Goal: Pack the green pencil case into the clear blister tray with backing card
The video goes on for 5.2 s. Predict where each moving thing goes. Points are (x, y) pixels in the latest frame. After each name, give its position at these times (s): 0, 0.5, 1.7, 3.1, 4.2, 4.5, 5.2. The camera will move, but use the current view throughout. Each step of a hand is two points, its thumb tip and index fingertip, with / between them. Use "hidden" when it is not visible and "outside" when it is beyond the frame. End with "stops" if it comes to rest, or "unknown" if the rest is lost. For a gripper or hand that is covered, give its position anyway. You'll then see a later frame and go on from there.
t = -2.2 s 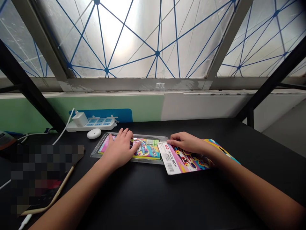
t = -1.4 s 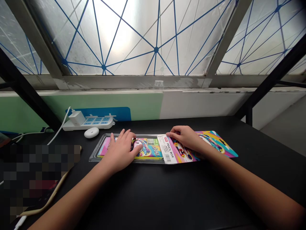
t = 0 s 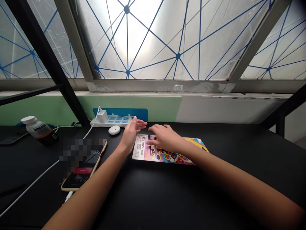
clear plastic blister tray: hidden hidden (171, 139) (170, 138) (163, 144) (161, 145) (160, 145)
colorful printed backing card: (168, 149) (171, 151) (171, 148) (169, 149) (162, 144) (165, 145) (190, 145)
left hand: (137, 117)/(144, 123) (140, 137)/(146, 125) (160, 146)/(158, 144) (164, 149)/(160, 134) (168, 160)/(163, 136) (168, 159)/(160, 134) (162, 148)/(158, 130)
right hand: (146, 141)/(149, 133) (189, 145)/(185, 142) (194, 148)/(196, 148) (183, 151)/(185, 134) (174, 165)/(166, 146) (184, 170)/(172, 148) (180, 163)/(172, 146)

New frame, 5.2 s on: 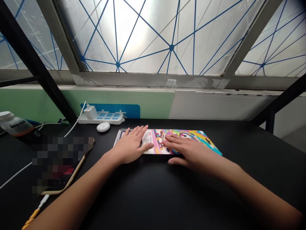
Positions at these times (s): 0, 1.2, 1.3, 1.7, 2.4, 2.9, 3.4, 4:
green pencil case with cartoon lids: hidden (142, 135) (142, 135) (142, 135) (154, 138) (154, 138) (153, 134) (157, 172)
colorful printed backing card: (181, 142) (225, 138) (217, 149) (158, 172) stops
left hand: (152, 145)/(148, 127) (143, 139)/(141, 127) (144, 138)/(142, 127) (152, 141)/(151, 131) (147, 139)/(146, 132) (147, 135)/(145, 128) (138, 141)/(138, 128) (131, 191)/(128, 158)
right hand: (170, 161)/(162, 143) (202, 139)/(178, 128) (190, 156)/(165, 145) (125, 196)/(122, 169) (164, 140)/(164, 131) (163, 141)/(166, 132) (172, 142)/(169, 131) (186, 191)/(182, 168)

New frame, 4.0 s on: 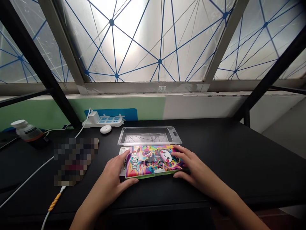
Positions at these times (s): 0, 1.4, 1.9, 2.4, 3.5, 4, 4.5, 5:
green pencil case with cartoon lids: (153, 161) (154, 164) (152, 163) (152, 162) (155, 156) (146, 135) stops
left hand: (133, 176)/(129, 151) (130, 165)/(127, 156) (132, 176)/(125, 147) (120, 168)/(127, 154) (131, 165)/(125, 145) (135, 142)/(130, 132) (149, 136)/(143, 128) (148, 138)/(144, 130)
right hand: (175, 172)/(172, 155) (174, 150)/(175, 150) (153, 151)/(154, 153) (167, 184)/(167, 178) (181, 163)/(180, 143) (164, 137)/(161, 131) (163, 141)/(160, 132) (161, 138)/(160, 135)

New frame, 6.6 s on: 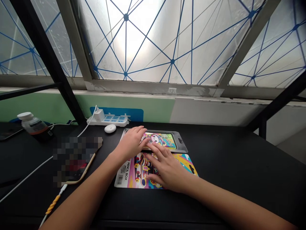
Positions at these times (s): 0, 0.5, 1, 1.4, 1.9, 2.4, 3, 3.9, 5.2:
green pencil case with cartoon lids: (151, 141) (145, 136) (144, 138) (144, 138) (144, 142) (143, 142) (149, 145) hidden hidden
clear plastic blister tray: (153, 141) (147, 138) (145, 138) (145, 138) (144, 142) (144, 143) (149, 145) hidden hidden
colorful printed backing card: (157, 171) (158, 169) (161, 175) (185, 150) (197, 149) (205, 147) (193, 151) (171, 147) (164, 143)
left hand: (148, 138)/(147, 132) (146, 137)/(145, 132) (145, 137)/(144, 130) (144, 136)/(145, 134) (150, 143)/(151, 136) (150, 144)/(151, 137) (156, 144)/(156, 137) (141, 126)/(147, 126) (135, 124)/(136, 124)
right hand: (147, 178)/(145, 157) (149, 172)/(153, 156) (152, 161)/(158, 157) (175, 136)/(183, 138) (175, 139)/(182, 144) (182, 135)/(185, 138) (172, 136)/(176, 141) (154, 142)/(157, 136) (177, 138)/(182, 135)

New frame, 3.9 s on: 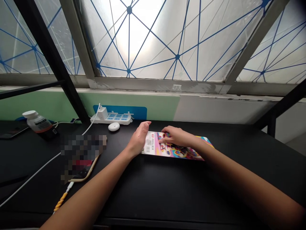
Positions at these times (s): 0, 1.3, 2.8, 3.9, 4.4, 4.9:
colorful printed backing card: (177, 146) (169, 142) (165, 139) (166, 141) (178, 142) (190, 143)
left hand: (147, 124)/(152, 124) (140, 123)/(141, 122) (161, 153)/(164, 133) (165, 156)/(161, 134) (163, 153)/(156, 133) (161, 148)/(156, 132)
right hand: (159, 141)/(161, 135) (183, 137)/(188, 133) (179, 152)/(181, 133) (173, 159)/(168, 141) (192, 158)/(183, 147) (183, 160)/(174, 144)

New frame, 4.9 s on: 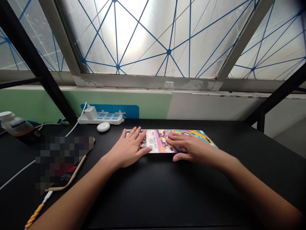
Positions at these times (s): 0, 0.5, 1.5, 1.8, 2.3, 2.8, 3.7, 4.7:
green pencil case with cartoon lids: hidden (148, 137) (148, 137) (148, 137) (150, 135) (149, 135) (154, 167) (157, 168)
colorful printed backing card: (181, 141) (193, 141) (153, 164) stops
left hand: (150, 148)/(147, 131) (151, 146)/(150, 132) (142, 137)/(145, 131) (142, 138)/(144, 131) (142, 136)/(141, 129) (138, 134)/(135, 122) (129, 179)/(126, 153) (125, 172)/(129, 160)
right hand: (174, 160)/(165, 142) (167, 155)/(159, 137) (123, 197)/(125, 166) (135, 170)/(135, 164) (163, 140)/(163, 130) (163, 139)/(165, 128) (180, 184)/(175, 160) (185, 160)/(183, 153)

